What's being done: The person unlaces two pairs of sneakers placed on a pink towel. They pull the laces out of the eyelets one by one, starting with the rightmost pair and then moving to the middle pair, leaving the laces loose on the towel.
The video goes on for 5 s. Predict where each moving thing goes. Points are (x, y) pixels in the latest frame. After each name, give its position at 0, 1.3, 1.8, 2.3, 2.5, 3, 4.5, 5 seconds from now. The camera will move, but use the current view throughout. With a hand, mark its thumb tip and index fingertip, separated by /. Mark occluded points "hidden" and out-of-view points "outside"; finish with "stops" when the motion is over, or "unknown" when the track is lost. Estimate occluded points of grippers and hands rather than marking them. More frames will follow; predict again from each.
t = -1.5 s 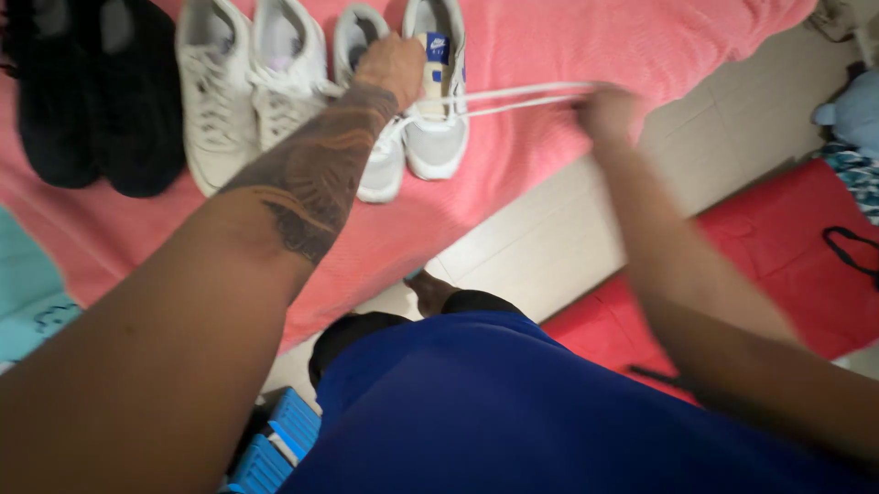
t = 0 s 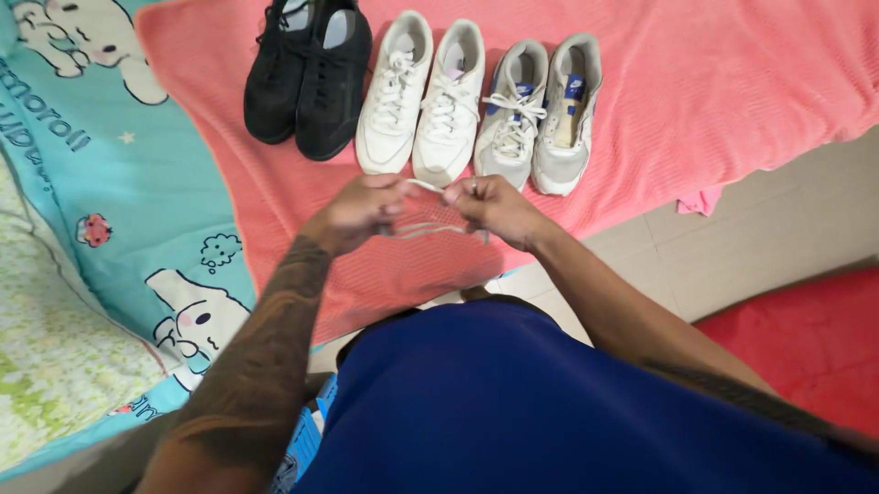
grey and white Nike sneaker: (511, 118) (492, 135) (494, 134) (487, 135) (487, 133) (492, 133) (483, 139) (485, 135)
white shoelace: (429, 203) (421, 158) stops
white shoelace: (514, 115) (497, 120) (520, 117) (494, 106) (476, 97) (493, 136) (451, 108) (455, 121)
left hand: (403, 187)/(410, 199) (494, 120)/(493, 111) (498, 128)/(497, 112) (502, 68)/(501, 68) (457, 5)/(442, 7) (494, 117)/(500, 106) (384, 134)/(396, 118) (356, 110)/(359, 120)
right hand: (448, 197)/(446, 209) (504, 126)/(516, 120) (606, 113)/(616, 106) (504, 130)/(519, 113) (517, 102)/(529, 86) (507, 113)/(517, 91) (525, 120)/(522, 107) (527, 121)/(521, 112)

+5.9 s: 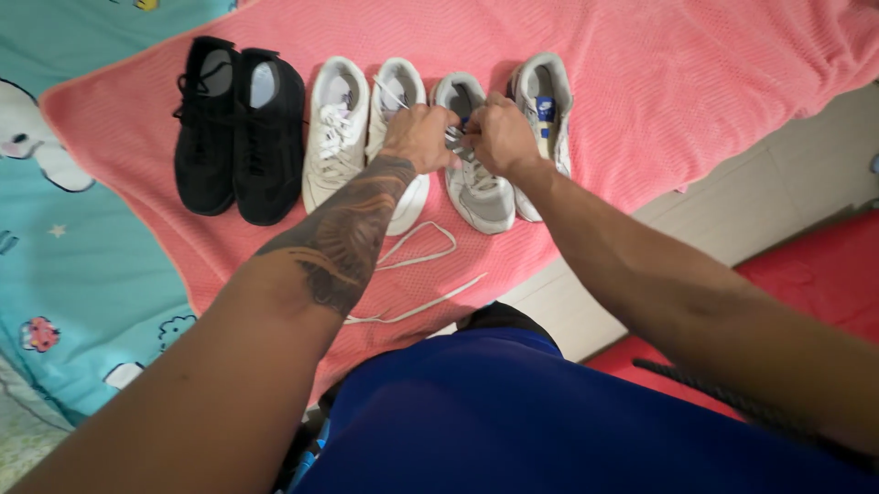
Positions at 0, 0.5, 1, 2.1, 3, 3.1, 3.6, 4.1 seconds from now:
grey and white Nike sneaker: (472, 156) (464, 157) (463, 164) (458, 164) (456, 159) (456, 167) (444, 157) (457, 164)
white shoelace: (471, 162) (467, 166) (469, 170) (466, 183) (455, 167) (456, 180) (430, 149) (411, 152)
left hand: (458, 164)/(453, 121) (457, 149)/(450, 122) (452, 149)/(452, 127) (463, 156)/(461, 143) (456, 154)/(456, 152) (454, 165)/(449, 159) (394, 127)/(406, 151) (279, 160)/(288, 163)
right hand: (465, 142)/(467, 129) (487, 129)/(493, 126) (472, 145)/(471, 130) (474, 139)/(481, 138) (484, 125)/(496, 124) (483, 127)/(497, 136) (482, 133)/(507, 135) (489, 126)/(516, 126)

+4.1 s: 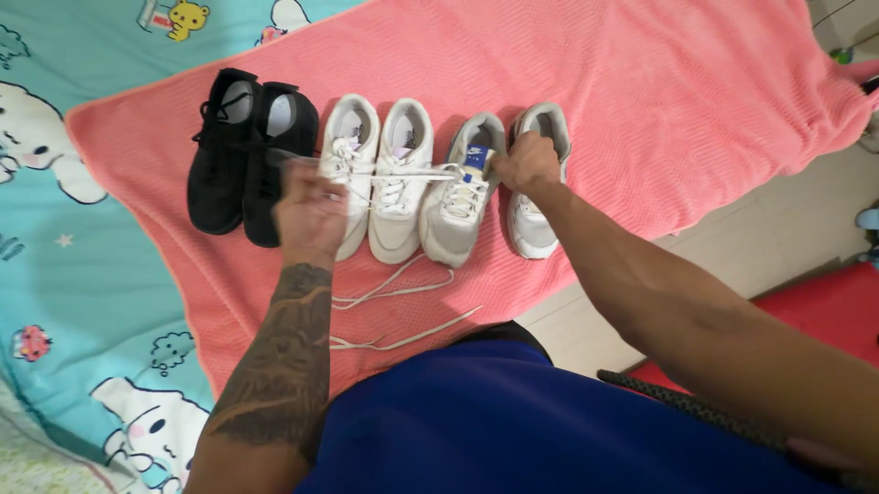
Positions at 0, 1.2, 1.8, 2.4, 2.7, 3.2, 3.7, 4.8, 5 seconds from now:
grey and white Nike sneaker: (461, 189) (470, 186) (470, 193) (471, 191) (477, 185) (469, 185) (476, 189) (483, 186) (476, 178)
white shoelace: (419, 176) (476, 203) (477, 204) (477, 204) (503, 180) (476, 197) (487, 209) (483, 189) (454, 188)
left hand: (292, 177)/(301, 180) (470, 185)/(459, 170) (470, 186)/(460, 175) (468, 183)/(459, 172) (469, 181)/(460, 170) (469, 182)/(459, 172) (483, 187)/(478, 177) (448, 171)/(454, 168) (412, 185)/(409, 166)
right hand: (494, 155)/(520, 156) (488, 189)/(492, 179) (489, 190)/(491, 178) (485, 183)/(486, 173) (573, 177)/(577, 175) (498, 182)/(510, 175) (502, 153)/(531, 155) (512, 158)/(519, 162) (518, 159)/(520, 160)

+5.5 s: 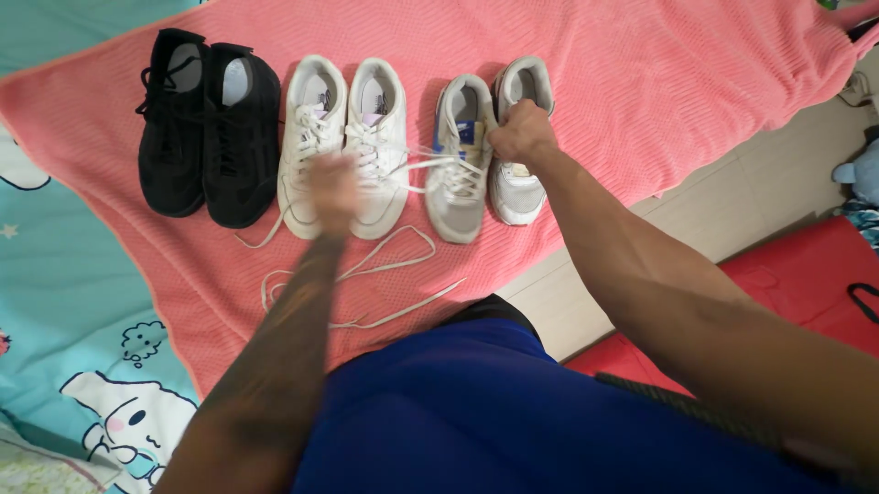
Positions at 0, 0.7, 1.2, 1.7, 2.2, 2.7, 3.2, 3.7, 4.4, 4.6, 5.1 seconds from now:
white shoelace: (433, 167) (476, 174) (455, 174) (447, 175) (459, 175) (462, 174) (465, 194) (460, 176) (463, 178) (430, 167) (455, 176)
left hand: (375, 170)/(355, 160) (446, 147)/(450, 148) (428, 149)/(436, 150) (437, 150)/(440, 149) (437, 147)/(439, 147) (445, 148)/(448, 147) (451, 163)/(452, 149) (433, 170)/(430, 166) (440, 157)/(443, 155) (389, 156)/(381, 147) (431, 153)/(428, 147)
right hand: (498, 134)/(502, 133) (536, 160)/(551, 154) (547, 135)/(566, 117) (465, 154)/(461, 140) (592, 137)/(593, 132) (460, 163)/(469, 155) (475, 128)/(491, 108) (474, 146)/(474, 132) (469, 137)/(475, 99) (480, 142)/(482, 102) (481, 144)/(477, 112)

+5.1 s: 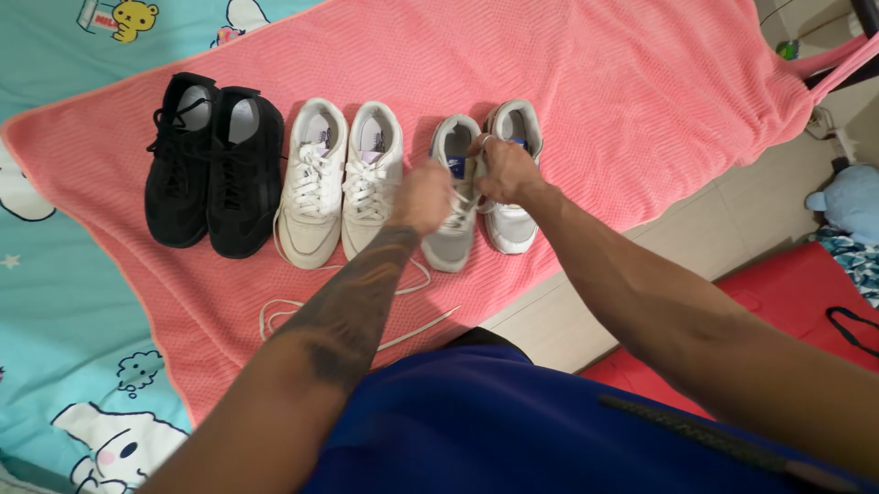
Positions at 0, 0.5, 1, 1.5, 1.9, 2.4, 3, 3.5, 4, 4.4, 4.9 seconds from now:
grey and white Nike sneaker: (452, 193) (448, 192) (450, 198) (452, 190) (451, 185) (456, 193) (456, 186) (439, 191) (441, 202) (433, 188) (440, 181)
white shoelace: (457, 210) (364, 214) (441, 217) (443, 200) (475, 195) (474, 194) (458, 210) (458, 208) (444, 230) (423, 209) (406, 201)
left hand: (434, 188)/(430, 182) (260, 222)/(234, 228) (447, 180)/(456, 168) (438, 180)/(443, 176) (426, 180)/(430, 179) (433, 182)/(437, 180) (446, 181)/(448, 175) (431, 179)/(431, 177) (432, 216)/(429, 213) (405, 202)/(383, 189) (372, 199)/(357, 191)
right hand: (482, 181)/(477, 150) (486, 179)/(480, 157) (450, 208)/(451, 205) (454, 203)/(453, 188) (516, 186)/(520, 181) (539, 169)/(539, 166) (468, 190)/(470, 177) (534, 161)/(538, 160) (450, 189)/(472, 195) (462, 177)/(473, 183) (464, 175)/(476, 188)

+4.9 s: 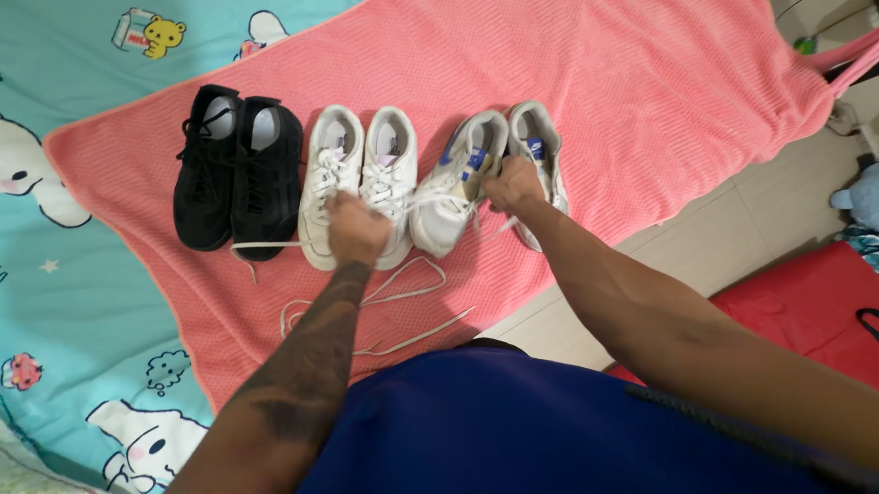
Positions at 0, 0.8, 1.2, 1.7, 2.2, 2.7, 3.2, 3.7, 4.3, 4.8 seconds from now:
grey and white Nike sneaker: (459, 184) (463, 202) (461, 197) (464, 192) (462, 193) (453, 196) (431, 182) (441, 176) stops
white shoelace: (426, 203) (435, 219) (462, 218) (431, 229) (465, 221) (449, 224) (474, 211) (483, 193) (466, 205) (520, 192)
left hand: (393, 202)/(378, 194) (393, 213)/(392, 200) (458, 207)/(459, 198) (375, 198)/(350, 164) (467, 201)/(456, 184) (450, 206)/(440, 193) (417, 181)/(415, 176) (453, 172)/(444, 170) (470, 178)/(436, 173) (467, 189)/(446, 173)
right hand: (483, 177)/(494, 190) (480, 180)/(493, 179) (477, 177)/(489, 182) (485, 197)/(491, 196) (481, 218)/(487, 218) (463, 224)/(462, 213) (545, 215)/(566, 195) (525, 194)/(528, 192) (466, 213)/(471, 200) (556, 173)/(549, 179)

